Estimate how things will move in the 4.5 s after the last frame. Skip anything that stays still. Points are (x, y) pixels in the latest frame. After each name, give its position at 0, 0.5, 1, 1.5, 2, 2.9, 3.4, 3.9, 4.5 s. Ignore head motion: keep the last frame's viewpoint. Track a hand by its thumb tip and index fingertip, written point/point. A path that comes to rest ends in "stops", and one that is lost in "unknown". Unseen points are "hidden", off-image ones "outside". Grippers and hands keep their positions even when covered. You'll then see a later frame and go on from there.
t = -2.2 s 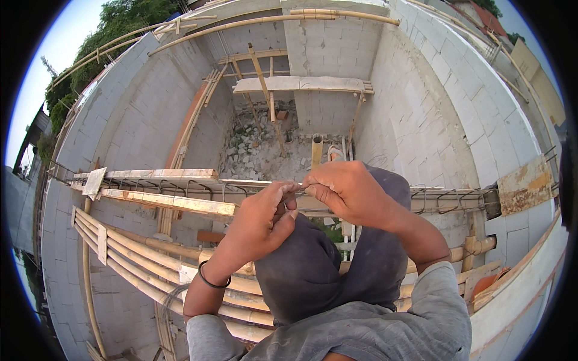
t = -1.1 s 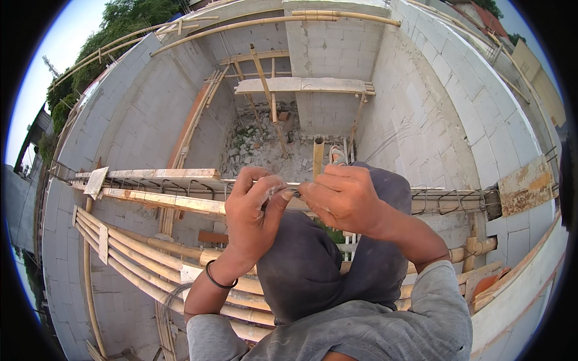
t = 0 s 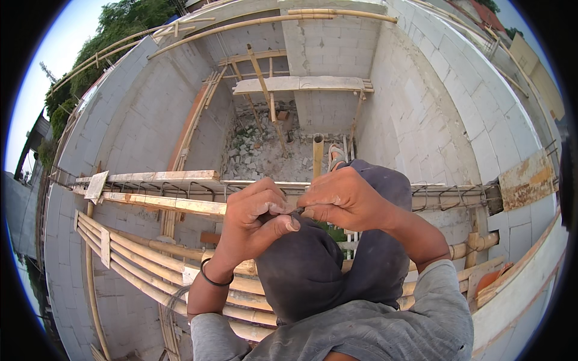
long strand of thin tie wire: (297, 211) (294, 201) (296, 203) (295, 195) (275, 132) (259, 80) (152, 72) (443, 90) hidden
left hand: (301, 224)/(284, 213) (288, 207)/(281, 212) (286, 205)/(286, 195) (289, 205)/(292, 196) (207, 168)/(200, 179) (118, 209)/(123, 212) (142, 160)/(142, 162) (181, 58)/(184, 66) (255, 248)/(251, 247)
right hand: (307, 217)/(301, 209) (312, 205)/(307, 198) (315, 206)/(310, 197) (317, 198)/(307, 188) (351, 114)/(347, 103) (469, 80)/(464, 82) (468, 55)/(460, 52) (473, 38)/(466, 32) (305, 147)/(303, 145)

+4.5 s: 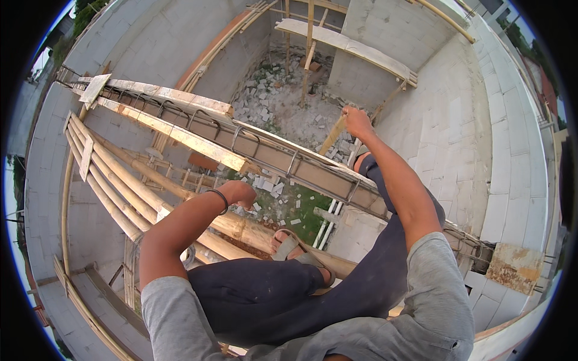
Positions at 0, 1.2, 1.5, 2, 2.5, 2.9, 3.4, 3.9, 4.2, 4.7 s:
long strand of thin tie wire: hidden (322, 152) (317, 149) (354, 115) (317, 127) hidden hidden hidden hidden (303, 156)
left hand: (247, 209)/(243, 205) (275, 194)/(266, 187) (278, 194)/(270, 189) (279, 195)/(270, 186) (276, 189)/(267, 182) (290, 194)/(279, 181) (296, 188)/(292, 179) (295, 187)/(292, 181) (291, 191)/(289, 186) (273, 206)/(273, 207)
right hand: (346, 118)/(344, 115) (334, 142)/(332, 145) (326, 142)/(324, 143) (342, 60)/(342, 59) (316, 107)/(314, 108) (310, 144)/(306, 144) (305, 154)/(302, 156) (304, 157)/(302, 157) (304, 156)/(301, 156) (310, 142)/(312, 143)

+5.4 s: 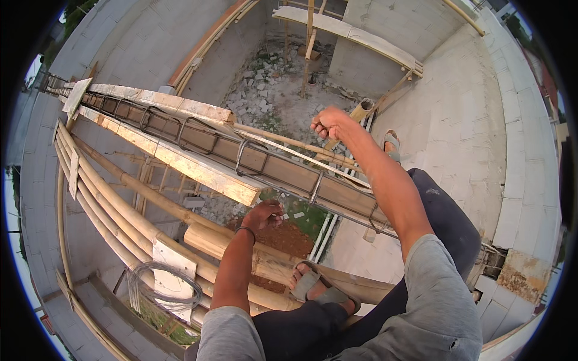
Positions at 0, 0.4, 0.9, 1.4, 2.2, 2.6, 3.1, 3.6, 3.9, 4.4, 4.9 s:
long strand of thin tie wire: (303, 158) (295, 168) (289, 182) (307, 185) (306, 196) (311, 185) (308, 181) (308, 184) (312, 177) (298, 182) (283, 187)
left hand: (281, 207)/(279, 210) (286, 216)/(283, 223) (278, 214)/(270, 216) (303, 181)/(304, 185) (297, 181)/(300, 175) (299, 182)/(299, 180) (313, 179)/(298, 173) (303, 179)/(301, 174) (299, 189)/(300, 181) (308, 193)/(302, 183) (287, 215)/(284, 202)
right hand: (315, 117)/(315, 124) (305, 138)/(303, 139) (303, 175)/(303, 176) (318, 198)/(312, 185) (317, 212)/(316, 209) (315, 188)/(314, 184) (311, 190)/(307, 183) (321, 184)/(321, 187) (323, 167)/(323, 173) (302, 183)/(302, 181) (291, 179)/(296, 174)

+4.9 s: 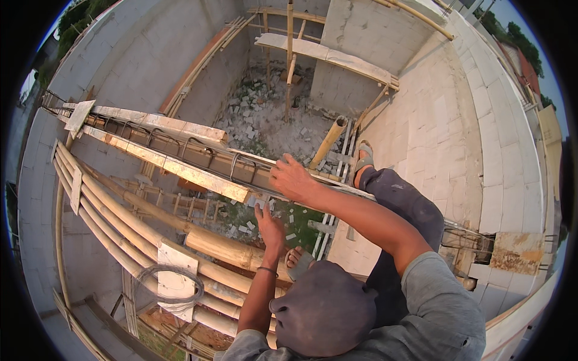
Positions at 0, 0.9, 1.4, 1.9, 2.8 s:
long strand of thin tie wire: (269, 191) (277, 179) (278, 181) (280, 182) hidden
left hand: (274, 216)/(271, 204) (280, 202)/(274, 188) (284, 204)/(283, 195) (280, 200)/(278, 193) (231, 269)/(226, 263)
right hand: (275, 183)/(278, 179) (278, 159)/(283, 166) (260, 195)/(268, 195) (328, 178)/(332, 176) (346, 188)/(351, 176)

